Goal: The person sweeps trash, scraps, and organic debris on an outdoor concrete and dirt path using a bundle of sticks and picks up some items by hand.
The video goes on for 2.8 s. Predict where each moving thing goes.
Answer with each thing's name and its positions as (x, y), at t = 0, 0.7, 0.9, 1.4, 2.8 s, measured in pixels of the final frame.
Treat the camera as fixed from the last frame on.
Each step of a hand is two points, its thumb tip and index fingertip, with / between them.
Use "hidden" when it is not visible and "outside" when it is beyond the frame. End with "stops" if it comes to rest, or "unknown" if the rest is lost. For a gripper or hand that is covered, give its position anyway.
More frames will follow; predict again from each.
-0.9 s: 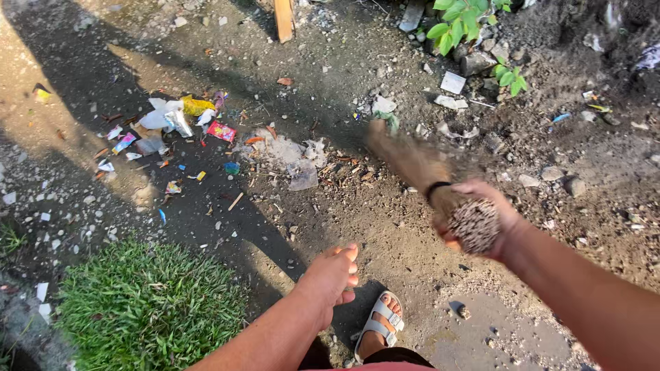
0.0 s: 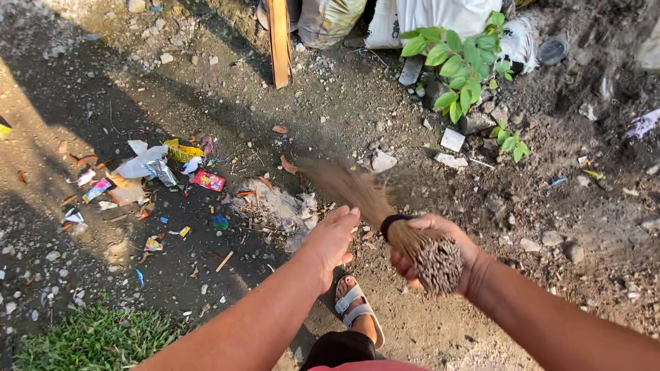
stick broom with black band: (390, 222) (528, 205) (548, 223) (495, 213) (239, 195)
curled brown dry leaf: (290, 165) (265, 165) stops
clear plastic piece: (296, 240) (296, 240) (296, 240) (296, 240) (217, 221)
left hand: (358, 215)/(350, 212) (378, 198)/(372, 200) (398, 213)/(388, 214) (458, 219)/(443, 220) (262, 186)/(259, 197)
right hand: (416, 224)/(396, 243) (537, 211)/(537, 233) (601, 219)/(571, 255) (508, 208)/(499, 231) (267, 184)/(259, 207)

